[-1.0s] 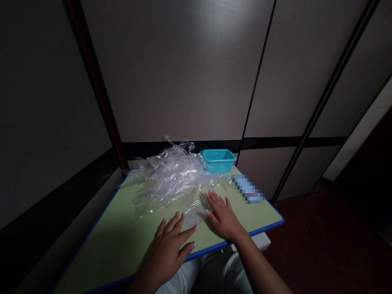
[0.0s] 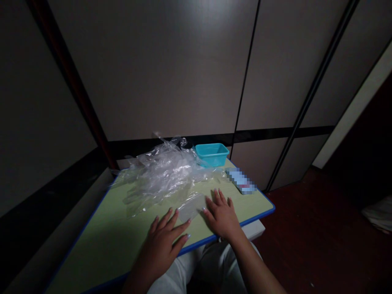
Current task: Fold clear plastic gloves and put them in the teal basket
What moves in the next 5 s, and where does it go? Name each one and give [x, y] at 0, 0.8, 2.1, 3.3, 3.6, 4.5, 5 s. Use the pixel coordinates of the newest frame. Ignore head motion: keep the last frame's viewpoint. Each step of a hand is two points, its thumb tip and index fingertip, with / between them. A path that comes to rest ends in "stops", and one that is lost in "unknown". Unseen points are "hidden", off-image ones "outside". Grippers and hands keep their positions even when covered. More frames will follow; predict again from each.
left hand: [185, 238]/[190, 221] [184, 237]/[189, 221] [184, 236]/[189, 222] [184, 237]/[190, 221] [185, 237]/[189, 222] [179, 233]/[184, 220] [175, 228]/[184, 221]
right hand: [203, 211]/[205, 197] [204, 208]/[208, 195] [192, 202]/[193, 188] [196, 202]/[196, 189] [188, 216]/[180, 203] [198, 198]/[195, 188] [202, 192]/[196, 191]

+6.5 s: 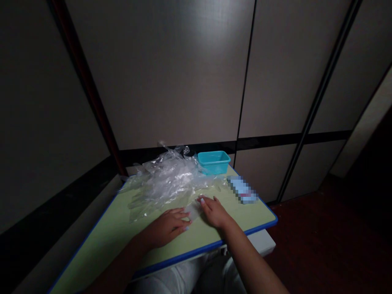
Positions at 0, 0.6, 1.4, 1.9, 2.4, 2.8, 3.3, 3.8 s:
clear plastic glove: [192, 211] [190, 206] [184, 219] stops
left hand: [186, 230]/[193, 226] [185, 200]/[185, 198] [173, 209]/[173, 205] [174, 218]/[176, 206] [173, 232]/[178, 215] [172, 231]/[181, 220] [173, 232]/[181, 219] [175, 235]/[181, 220]
right hand: [201, 201]/[196, 199] [198, 210]/[200, 205] [202, 200]/[203, 198] [191, 238]/[189, 212] [195, 231]/[196, 219] [183, 239]/[193, 223] [188, 224]/[187, 216] [192, 228]/[186, 224]

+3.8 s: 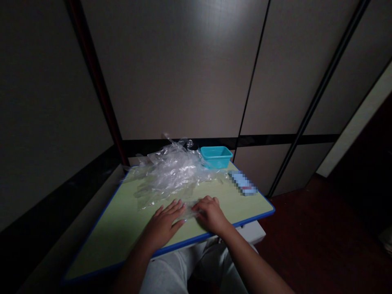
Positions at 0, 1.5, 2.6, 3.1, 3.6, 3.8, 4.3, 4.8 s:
left hand: [182, 222]/[187, 209] [177, 220]/[179, 217] [183, 227]/[191, 216] [183, 228]/[190, 216] [180, 223]/[187, 212] stops
right hand: [198, 216]/[193, 212] [196, 213]/[198, 212] [199, 218]/[196, 215] [197, 216]/[199, 218] [198, 209]/[198, 210] [199, 212]/[200, 213] [201, 229]/[196, 221] [200, 220]/[198, 219]

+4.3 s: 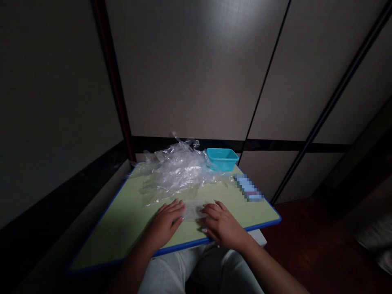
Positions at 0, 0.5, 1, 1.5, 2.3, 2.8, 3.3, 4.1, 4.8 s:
clear plastic glove: [193, 211] [193, 211] [191, 209] [192, 209] [190, 209] [189, 209] [190, 210] [185, 208] [186, 208]
left hand: [181, 219]/[188, 208] [182, 219]/[189, 210] [182, 218]/[189, 210] [181, 218]/[189, 207] [185, 225]/[191, 215] [185, 226]/[191, 217] [183, 220]/[190, 210] [177, 222]/[183, 214] [183, 206]/[174, 213]
right hand: [205, 232]/[200, 222] [204, 222]/[201, 220] [199, 216]/[201, 215] [200, 209]/[203, 211] [200, 211]/[204, 210] [195, 237]/[191, 213] [191, 236]/[191, 213] [184, 219]/[189, 201] [185, 221]/[189, 202]

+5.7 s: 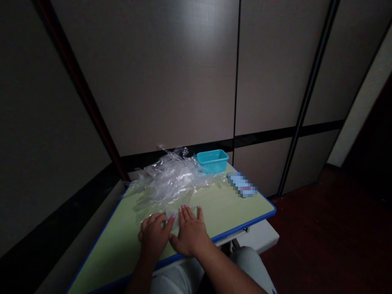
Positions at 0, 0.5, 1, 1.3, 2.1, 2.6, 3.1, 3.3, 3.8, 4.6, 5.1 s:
clear plastic glove: [175, 217] [173, 218] [173, 216] [179, 218] [183, 215] [186, 213] stops
left hand: [171, 219]/[168, 221] [171, 224]/[171, 214] [171, 220]/[168, 211] [169, 220]/[167, 210] [172, 222]/[174, 208] [179, 223]/[181, 208] [181, 223]/[181, 208] stops
right hand: [171, 233]/[180, 209] [169, 237]/[172, 213] [169, 246]/[172, 213] [180, 237]/[184, 210] [182, 234]/[188, 202] [184, 233]/[189, 205] [187, 233]/[188, 206] [192, 231]/[187, 205] [197, 224]/[187, 215] [193, 225]/[187, 221] [194, 213]/[193, 213]

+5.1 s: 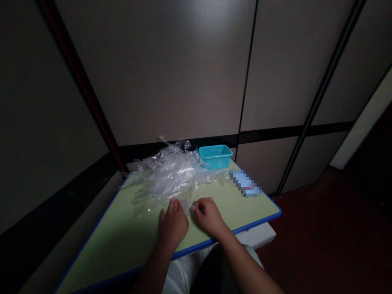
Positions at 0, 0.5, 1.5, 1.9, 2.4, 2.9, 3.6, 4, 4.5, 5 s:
clear plastic glove: [186, 207] [183, 206] [179, 210] [180, 211] stops
left hand: [180, 216]/[179, 202] [180, 216]/[180, 202] [185, 224]/[185, 204] [186, 226]/[183, 204] [183, 222]/[190, 209] [184, 215]/[189, 205] [190, 222]/[193, 206] [192, 223]/[188, 210] [182, 228]/[184, 213] [174, 232]/[181, 217]
right hand: [195, 210]/[193, 209] [187, 206]/[190, 206] [186, 224]/[181, 211] [186, 224]/[182, 213] [185, 224]/[182, 215] [185, 224]/[183, 217] [188, 226]/[182, 216] stops

